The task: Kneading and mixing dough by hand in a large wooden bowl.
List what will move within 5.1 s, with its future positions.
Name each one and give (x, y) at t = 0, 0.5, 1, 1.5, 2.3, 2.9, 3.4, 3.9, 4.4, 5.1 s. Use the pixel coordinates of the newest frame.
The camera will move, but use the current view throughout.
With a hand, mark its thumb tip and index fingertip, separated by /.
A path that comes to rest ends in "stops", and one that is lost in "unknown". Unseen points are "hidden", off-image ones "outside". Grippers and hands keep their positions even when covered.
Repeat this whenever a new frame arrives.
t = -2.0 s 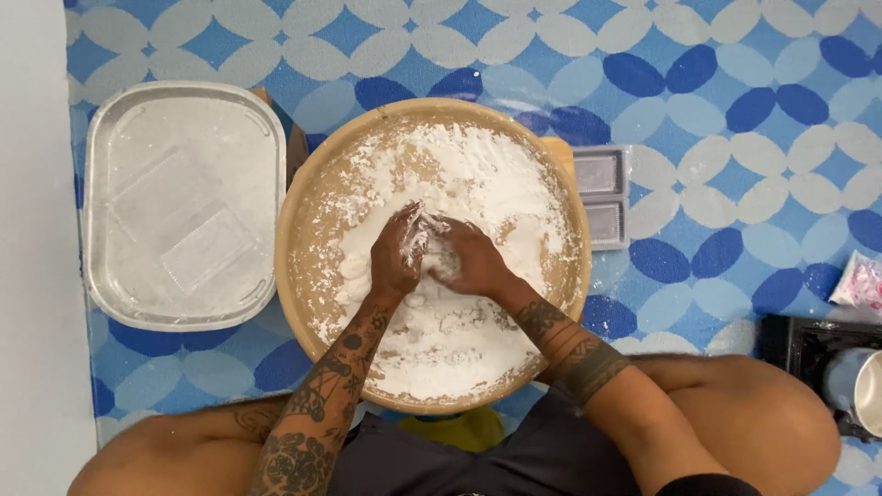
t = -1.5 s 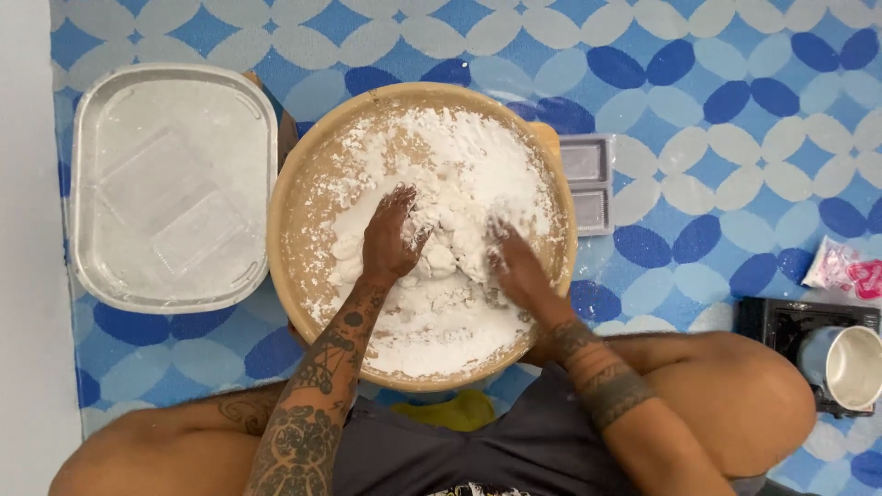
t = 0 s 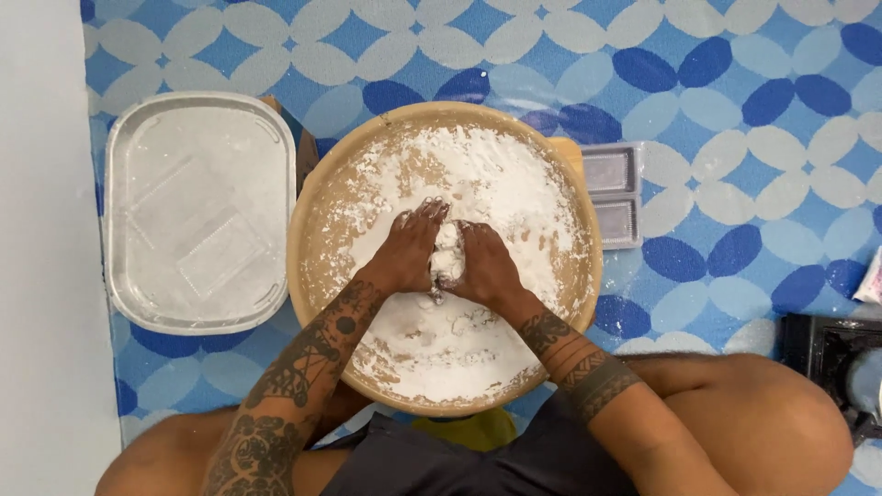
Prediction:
crumbly white dough: (446, 254) (457, 242) (464, 241) (471, 252) (440, 267) (459, 266) (464, 286) (458, 296) (459, 272) (444, 280)
left hand: (428, 273)/(444, 213) (443, 252)/(447, 222) (442, 238)/(416, 217) (422, 261)/(407, 248) (408, 295)/(428, 228) (419, 312)/(419, 263) (463, 333)/(440, 256) (472, 343)/(454, 268) (462, 307)/(460, 266) (423, 322)/(411, 249)
right hand: (434, 287)/(459, 229) (452, 261)/(472, 218) (508, 226)/(526, 208) (523, 215)/(561, 196) (448, 309)/(458, 234) (478, 247)/(522, 228) (512, 247)/(474, 249) (423, 344)/(459, 248) (447, 288)/(468, 244) (454, 307)/(476, 252)

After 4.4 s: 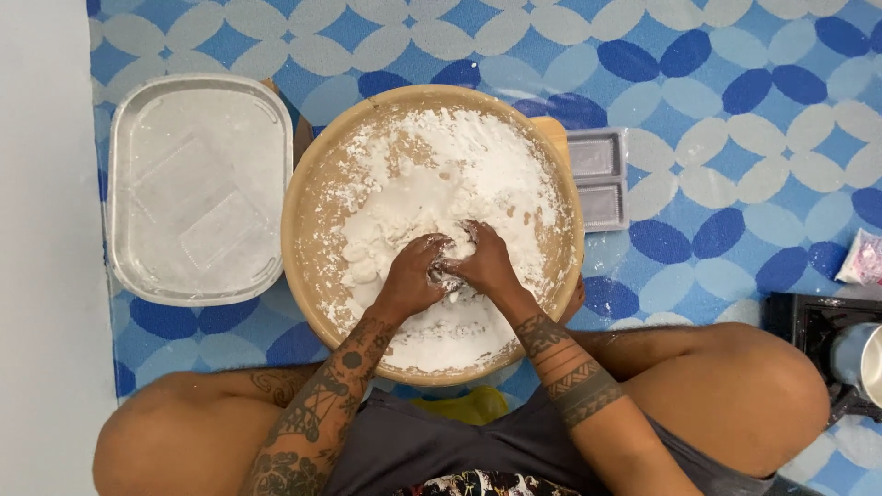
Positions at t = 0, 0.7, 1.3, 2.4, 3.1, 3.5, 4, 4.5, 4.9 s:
crumbly white dough: (449, 251) (433, 255) (442, 254) (427, 236) (446, 255) (447, 258) (409, 268) (426, 252) (446, 245)
left hand: (452, 285)/(450, 245) (414, 295)/(402, 226) (417, 277)/(423, 225) (431, 264)/(364, 209) (440, 287)/(437, 239) (450, 298)/(442, 229) (387, 285)/(388, 226) (395, 266)/(400, 226) (403, 264)/(400, 225)
right hand: (438, 265)/(458, 225) (443, 279)/(465, 230) (434, 288)/(462, 227) (439, 258)/(455, 242) (454, 249)/(449, 251) (448, 246)/(450, 244) (419, 297)/(409, 241) (421, 280)/(442, 220) (469, 242)/(491, 209)

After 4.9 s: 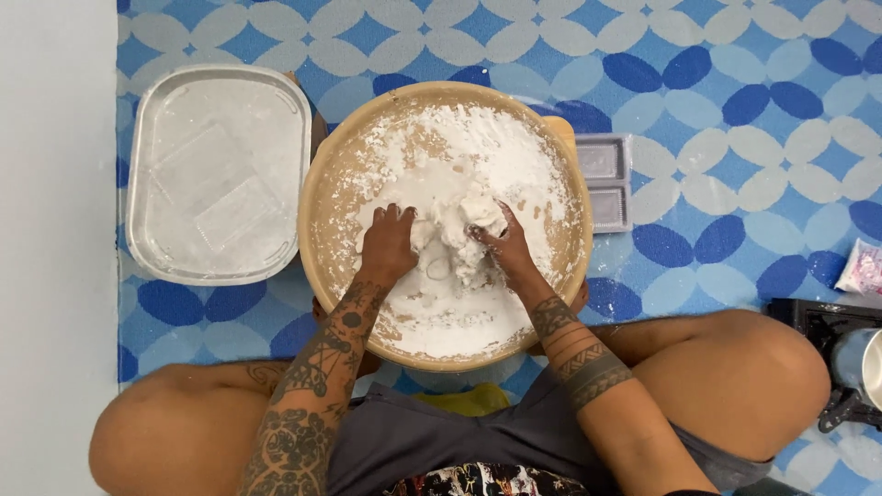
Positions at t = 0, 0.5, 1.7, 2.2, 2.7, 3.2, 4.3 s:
left hand: (411, 252)/(410, 214) (414, 261)/(409, 216) (417, 256)/(420, 220) (419, 236)/(412, 232) (475, 275)/(453, 215) (450, 255)/(458, 220) (399, 282)/(387, 251)
right hand: (477, 231)/(498, 202) (471, 225)/(493, 201) (431, 283)/(465, 221) (448, 269)/(474, 223) (478, 214)/(476, 206) (453, 249)/(457, 218) (510, 282)/(525, 241)

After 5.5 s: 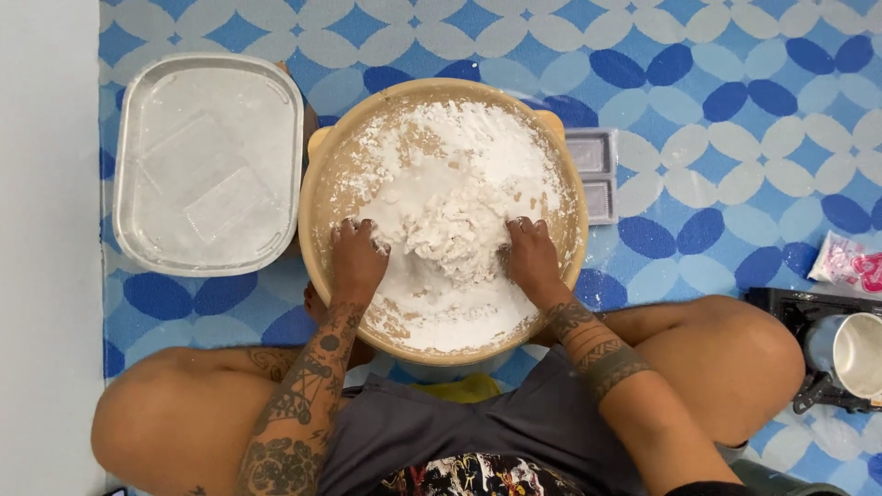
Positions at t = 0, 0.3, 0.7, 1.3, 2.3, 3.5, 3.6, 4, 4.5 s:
left hand: (384, 247)/(371, 230) (400, 244)/(373, 226) (396, 239)/(379, 219) (453, 249)/(447, 217) (403, 207)/(393, 197) (365, 182)/(377, 185) (357, 192)/(360, 190) (395, 198)/(387, 197) (414, 229)/(404, 218)
right hand: (509, 248)/(509, 226) (508, 246)/(517, 221) (517, 227)/(521, 206) (477, 234)/(466, 211) (516, 201)/(522, 187) (452, 152)/(455, 132) (436, 155)/(434, 140) (470, 166)/(466, 150) (478, 292)/(500, 254)

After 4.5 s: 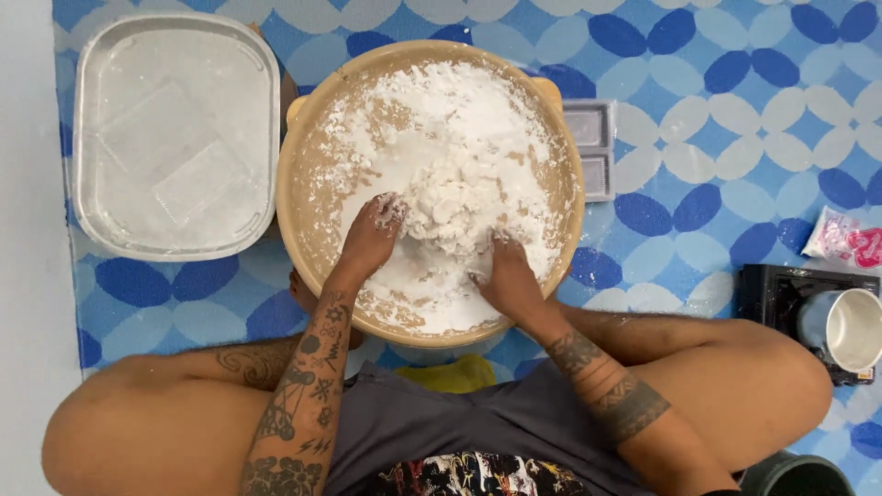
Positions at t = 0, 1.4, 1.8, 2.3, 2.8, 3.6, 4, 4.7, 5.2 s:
crumbly white dough: (449, 208) (464, 216) (445, 214) (466, 233) (453, 226) (446, 214) (461, 212) (457, 211) (445, 199)
left hand: (403, 211)/(392, 199) (464, 188)/(455, 175) (418, 170)/(416, 159) (459, 177)/(453, 163) (437, 185)/(430, 180) (426, 210)/(421, 205) (434, 214)/(443, 206) (442, 190)/(436, 180) (425, 211)/(415, 187)
right hand: (472, 276)/(494, 237) (488, 151)/(470, 151) (465, 176)/(461, 165) (487, 195)/(489, 164) (460, 194)/(453, 177) (459, 214)/(462, 209) (462, 190)/(457, 178) (473, 180)/(473, 154) (452, 213)/(460, 181)

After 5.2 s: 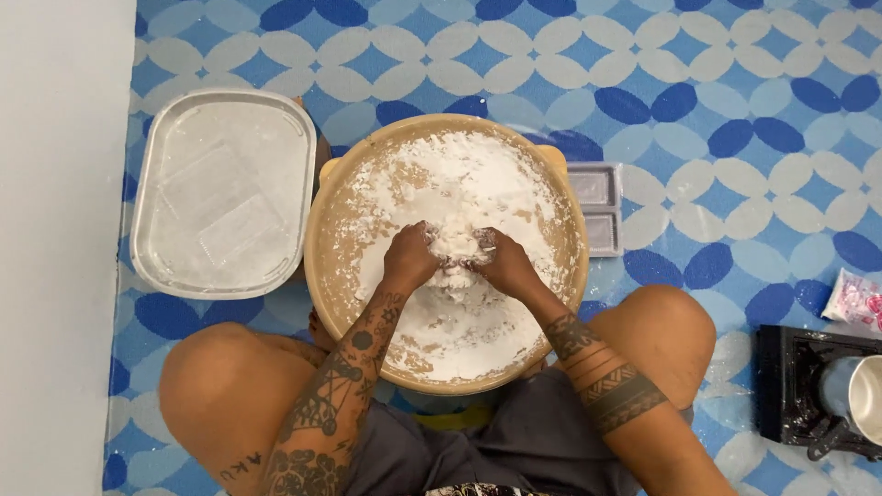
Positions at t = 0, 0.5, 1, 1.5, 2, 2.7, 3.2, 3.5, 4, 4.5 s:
left hand: (437, 261)/(429, 238) (452, 262)/(443, 231) (436, 282)/(445, 247) (435, 267)/(444, 250) (432, 275)/(437, 257) (422, 256)/(415, 242) (445, 275)/(426, 239) (435, 275)/(425, 242) (424, 260)/(416, 241) (436, 263)/(428, 236)
right hand: (462, 264)/(470, 235) (477, 268)/(495, 238) (465, 296)/(484, 267) (473, 279)/(483, 266) (477, 262)/(480, 250) (478, 258)/(483, 244) (482, 265)/(479, 245) (473, 270)/(483, 241) (471, 261)/(477, 243) (483, 252)/(482, 244)

